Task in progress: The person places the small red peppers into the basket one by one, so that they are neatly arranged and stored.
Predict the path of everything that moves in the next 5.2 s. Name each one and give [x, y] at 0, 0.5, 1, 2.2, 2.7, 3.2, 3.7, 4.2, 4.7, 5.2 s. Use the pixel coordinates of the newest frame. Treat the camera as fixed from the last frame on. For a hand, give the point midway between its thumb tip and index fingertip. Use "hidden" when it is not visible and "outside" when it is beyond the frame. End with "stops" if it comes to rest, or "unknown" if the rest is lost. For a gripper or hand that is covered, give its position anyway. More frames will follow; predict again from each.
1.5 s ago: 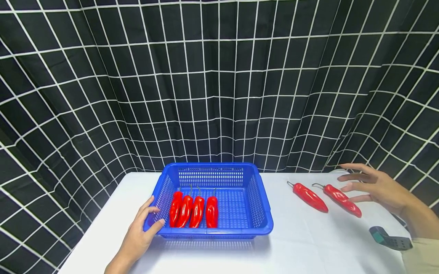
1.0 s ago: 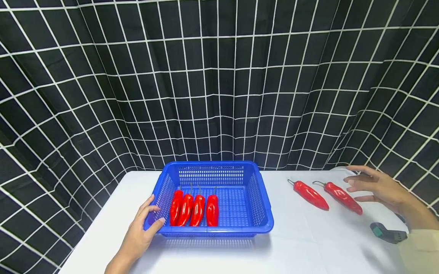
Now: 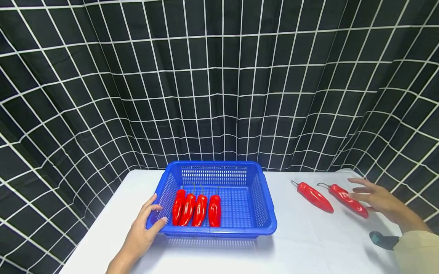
small red pepper: [348, 200] [347, 200] [343, 200] [347, 202] [348, 203] [348, 201] [339, 200] [332, 202] [326, 203] [318, 206]
right hand: [356, 188] [353, 192] [352, 191] [355, 194] [357, 193] [355, 191] [346, 189] [339, 190] [334, 191] [326, 192]

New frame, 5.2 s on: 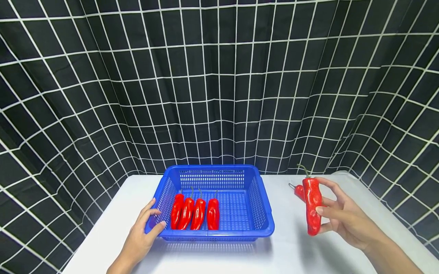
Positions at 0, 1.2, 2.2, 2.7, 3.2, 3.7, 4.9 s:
small red pepper: [313, 205] [286, 200] [258, 195] [248, 195] [240, 197] [231, 200] [225, 210]
right hand: [321, 192] [294, 186] [265, 182] [255, 184] [246, 186] [236, 190] [228, 204]

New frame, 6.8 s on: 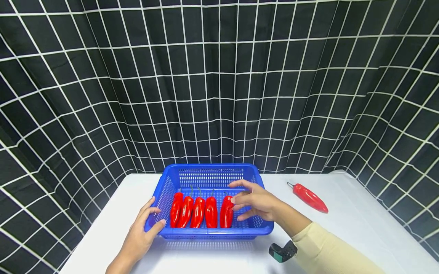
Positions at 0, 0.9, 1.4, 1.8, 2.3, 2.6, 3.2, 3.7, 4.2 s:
right hand: [234, 193] [263, 182] [282, 176] [296, 172] [309, 169] [316, 167] [320, 168] [319, 170] [318, 172]

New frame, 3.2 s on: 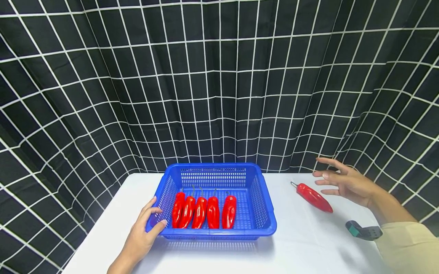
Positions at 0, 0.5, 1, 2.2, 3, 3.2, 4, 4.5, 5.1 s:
small red pepper: [314, 198] [314, 198] [314, 198] [309, 199] [303, 201] [301, 201] [301, 201] [304, 199] [303, 191]
right hand: [324, 168] [324, 170] [322, 171] [312, 188] [306, 194] [310, 194] [306, 193] [311, 189] [310, 180]

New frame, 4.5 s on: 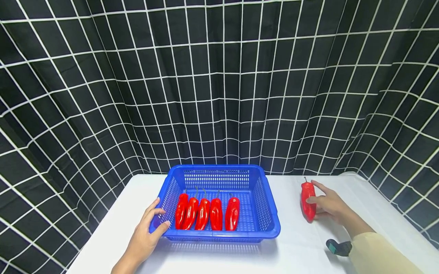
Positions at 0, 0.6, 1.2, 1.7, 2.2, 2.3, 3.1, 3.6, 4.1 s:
small red pepper: [308, 202] [307, 193] [296, 193] [280, 194] [266, 198] [265, 200] [258, 204] [257, 205] [248, 215]
right hand: [315, 191] [314, 183] [304, 181] [288, 182] [273, 185] [271, 186] [263, 191] [261, 193] [262, 196]

